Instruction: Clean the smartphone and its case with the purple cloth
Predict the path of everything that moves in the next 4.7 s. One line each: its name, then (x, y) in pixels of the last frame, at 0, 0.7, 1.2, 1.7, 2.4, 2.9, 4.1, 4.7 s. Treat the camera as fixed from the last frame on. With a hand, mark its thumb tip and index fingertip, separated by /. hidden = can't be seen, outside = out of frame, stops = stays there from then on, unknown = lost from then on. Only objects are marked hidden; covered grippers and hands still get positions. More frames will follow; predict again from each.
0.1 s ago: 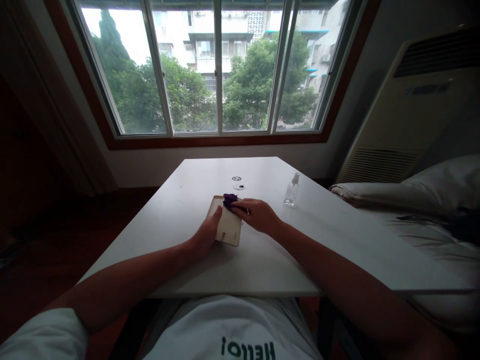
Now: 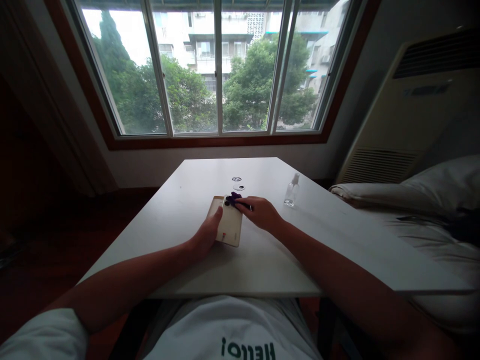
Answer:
purple cloth: (235, 201) (226, 206) (222, 212) (229, 206) (228, 205) (234, 203) (224, 213) (220, 211)
right hand: (237, 206)/(234, 202) (232, 215)/(228, 211) (225, 228)/(217, 225) (234, 215)/(227, 211) (233, 216)/(225, 212) (238, 209)/(231, 205) (228, 223)/(221, 218) (228, 227)/(219, 220)

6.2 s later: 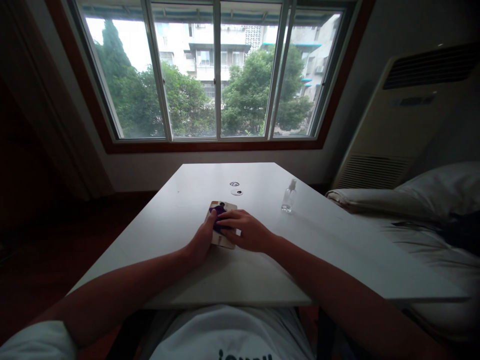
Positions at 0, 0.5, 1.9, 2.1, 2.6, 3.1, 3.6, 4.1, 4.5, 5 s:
purple cloth: (218, 218) (218, 218) (226, 206) (214, 212) (234, 200) (237, 199) (239, 203) (239, 201) (239, 203) (243, 198)
left hand: (217, 209)/(228, 212) (216, 208)/(228, 212) (221, 210)/(230, 216) (223, 212)/(228, 213) (230, 219)/(231, 219) (228, 219)/(230, 218) (226, 218)/(231, 222) (223, 215)/(231, 217) (223, 214)/(230, 218) (215, 209)/(243, 228)
right hand: (225, 230)/(217, 223) (224, 233)/(215, 226) (230, 221)/(222, 214) (224, 233)/(215, 229) (237, 209)/(232, 195) (236, 205)/(234, 199) (235, 204)/(234, 212) (237, 204)/(232, 205) (235, 204)/(233, 203) (240, 200)/(237, 198)

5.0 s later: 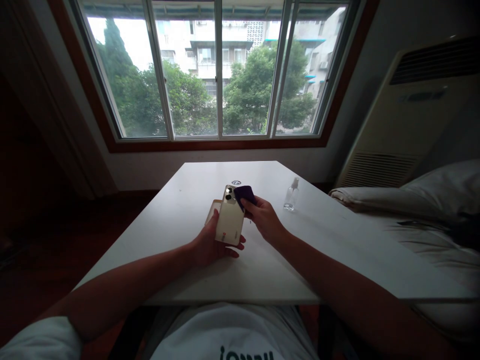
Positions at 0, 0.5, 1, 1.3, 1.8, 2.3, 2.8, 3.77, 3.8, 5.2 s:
purple cloth: (245, 197) (238, 205) (234, 209) (240, 201) (246, 197) (244, 200) (241, 204) (240, 207) (240, 207) (236, 205)
left hand: (217, 208)/(244, 227) (216, 208)/(241, 226) (214, 207)/(241, 226) (216, 208)/(243, 227) (219, 210)/(242, 228) (225, 215)/(240, 227) (227, 218)/(242, 228) (229, 218)/(240, 228) (229, 218)/(240, 228) (247, 243)/(240, 235)
right hand: (241, 199)/(238, 197) (240, 202)/(235, 198) (237, 206)/(231, 204) (244, 197)/(239, 196) (250, 193)/(244, 188) (251, 199)/(245, 186) (248, 202)/(242, 185) (247, 208)/(241, 187) (247, 208)/(241, 187) (245, 209)/(234, 193)

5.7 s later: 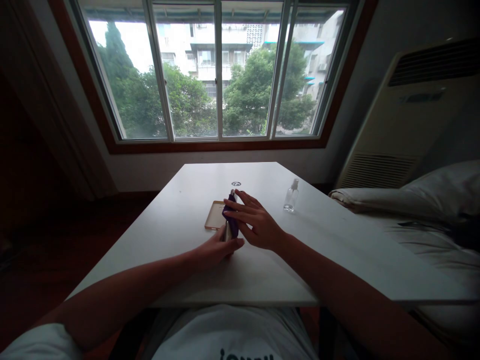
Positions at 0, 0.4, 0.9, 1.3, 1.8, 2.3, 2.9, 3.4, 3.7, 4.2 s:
cream-gold smartphone: (230, 219) (231, 217) (230, 219) (230, 219) (232, 219) (230, 226) (233, 225) (234, 229) (238, 230) (236, 222)
purple cloth: (231, 215) (230, 227) (234, 206) (232, 203) (233, 207) (231, 211) (238, 212) (242, 215) (244, 212) (243, 208)
left hand: (245, 239)/(237, 238) (248, 245)/(244, 236) (247, 244)/(239, 234) (246, 242)/(239, 230) (245, 247)/(242, 231) (250, 261)/(240, 244) (246, 255)/(243, 241) (245, 251)/(247, 238) (245, 241)/(247, 249) (237, 228)/(240, 236)
right hand: (241, 222)/(225, 214) (241, 232)/(223, 230) (243, 209)/(232, 192) (242, 208)/(235, 188) (243, 207)/(237, 190) (243, 216)/(234, 195) (243, 207)/(235, 192) (239, 205)/(235, 197) (242, 200)/(238, 199) (241, 205)/(238, 189)

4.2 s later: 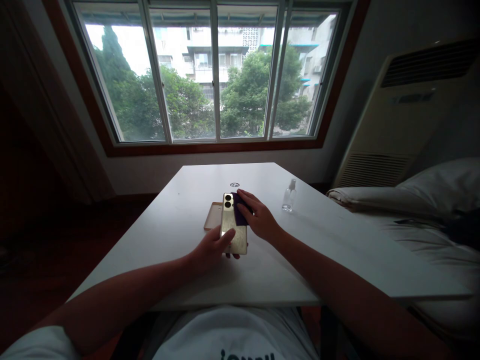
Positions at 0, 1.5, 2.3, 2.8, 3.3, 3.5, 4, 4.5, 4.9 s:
right hand: (239, 206)/(236, 190) (242, 201)/(239, 193) (238, 205)/(236, 200) (235, 211)/(236, 201) (233, 214)/(237, 201) (233, 213)/(238, 203) (238, 208)/(236, 200) stops

